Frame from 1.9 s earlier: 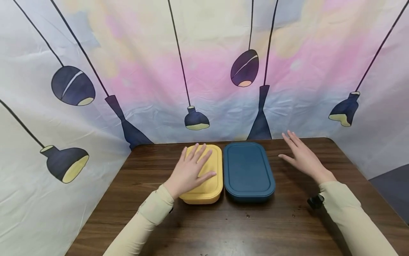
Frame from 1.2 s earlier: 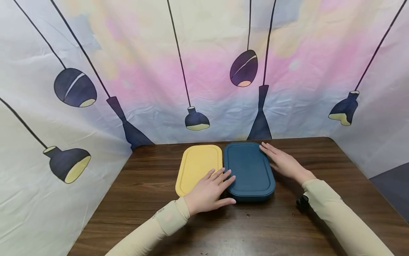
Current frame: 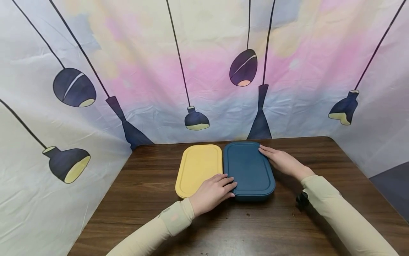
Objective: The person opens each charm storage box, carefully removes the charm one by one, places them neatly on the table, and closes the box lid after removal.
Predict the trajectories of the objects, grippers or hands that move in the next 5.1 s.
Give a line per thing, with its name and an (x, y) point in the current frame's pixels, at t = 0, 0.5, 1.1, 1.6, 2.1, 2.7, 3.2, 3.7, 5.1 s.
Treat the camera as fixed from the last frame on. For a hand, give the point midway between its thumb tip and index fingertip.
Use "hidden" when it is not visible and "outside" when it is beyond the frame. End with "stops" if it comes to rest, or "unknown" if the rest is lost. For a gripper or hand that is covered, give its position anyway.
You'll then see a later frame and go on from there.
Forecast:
dark blue box lid: (249, 168) (249, 166) (249, 157) (249, 150) (233, 137) (194, 131) (168, 136) (152, 146) (144, 171)
left hand: (231, 190) (232, 186) (230, 170) (227, 156) (206, 133) (160, 117) (129, 114) (116, 115) (119, 152)
right hand: (259, 155) (258, 153) (260, 150) (260, 146) (247, 140) (218, 144) (192, 148) (173, 158) (161, 173)

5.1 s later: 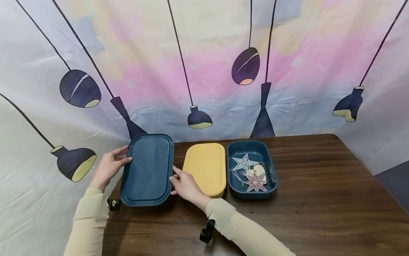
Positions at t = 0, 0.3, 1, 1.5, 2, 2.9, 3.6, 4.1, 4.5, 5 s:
dark blue box lid: (148, 169) (145, 172) (147, 175) (153, 176) (153, 177) (153, 178) (146, 183) stops
left hand: (124, 151) (123, 156) (129, 160) (136, 165) (137, 170) (137, 172) (125, 163) (130, 155) (145, 154) (168, 160)
right hand: (165, 172) (162, 176) (162, 187) (165, 192) (165, 194) (163, 195) (152, 208) (163, 206) (185, 193) (210, 190)

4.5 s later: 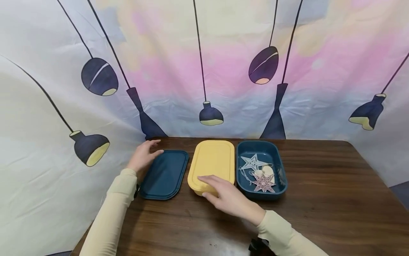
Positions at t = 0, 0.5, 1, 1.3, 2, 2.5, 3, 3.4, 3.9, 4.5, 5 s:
yellow box lid: (212, 164) (212, 164) (212, 164) (212, 165) (218, 164) (219, 164) (218, 163) (218, 158) (217, 153) (219, 147) (222, 140)
left hand: (156, 146) (178, 153) (188, 158) (189, 160) (195, 159) (196, 159) (195, 158) (196, 154) (195, 147) (196, 142) (197, 140)
right hand: (194, 187) (218, 186) (223, 187) (223, 186) (229, 186) (230, 187) (230, 184) (232, 175) (231, 169) (236, 155) (243, 140)

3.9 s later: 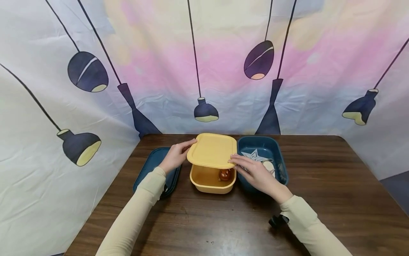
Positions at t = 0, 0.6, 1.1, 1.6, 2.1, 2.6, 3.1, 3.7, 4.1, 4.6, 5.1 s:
yellow box lid: (213, 151) (215, 144) (218, 138) (212, 131) (199, 131) (183, 132) (170, 135) (163, 142) (161, 147) (160, 153) (162, 160)
left hand: (190, 145) (191, 139) (192, 137) (187, 133) (172, 134) (157, 132) (144, 133) (135, 138) (134, 141) (133, 146) (136, 154)
right hand: (227, 166) (232, 152) (238, 137) (235, 136) (224, 148) (208, 158) (193, 164) (180, 170) (176, 173) (171, 183) (173, 185)

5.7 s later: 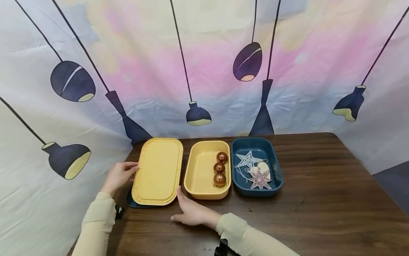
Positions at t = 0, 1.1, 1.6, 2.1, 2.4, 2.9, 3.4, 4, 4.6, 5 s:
left hand: (133, 166) (143, 170) (142, 172) (141, 172) (141, 173) (141, 170) (149, 159) (164, 157) (186, 174) (190, 179)
right hand: (168, 200) (172, 196) (171, 196) (171, 196) (171, 197) (172, 204) (183, 212) (202, 198) (221, 154) (226, 136)

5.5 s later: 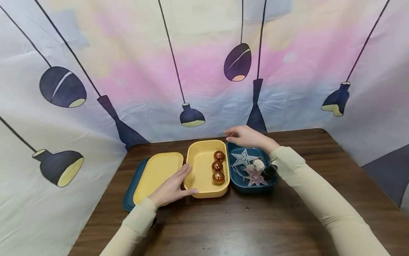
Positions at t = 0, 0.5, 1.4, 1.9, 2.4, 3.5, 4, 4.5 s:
shiny copper ball ornament: (219, 156) (219, 156) (219, 156) (221, 158) (220, 160) (216, 144) (230, 130) (258, 124)
right hand: (219, 136) (211, 141) (211, 152) (212, 156) (210, 159) (213, 147) (225, 132) (253, 125)

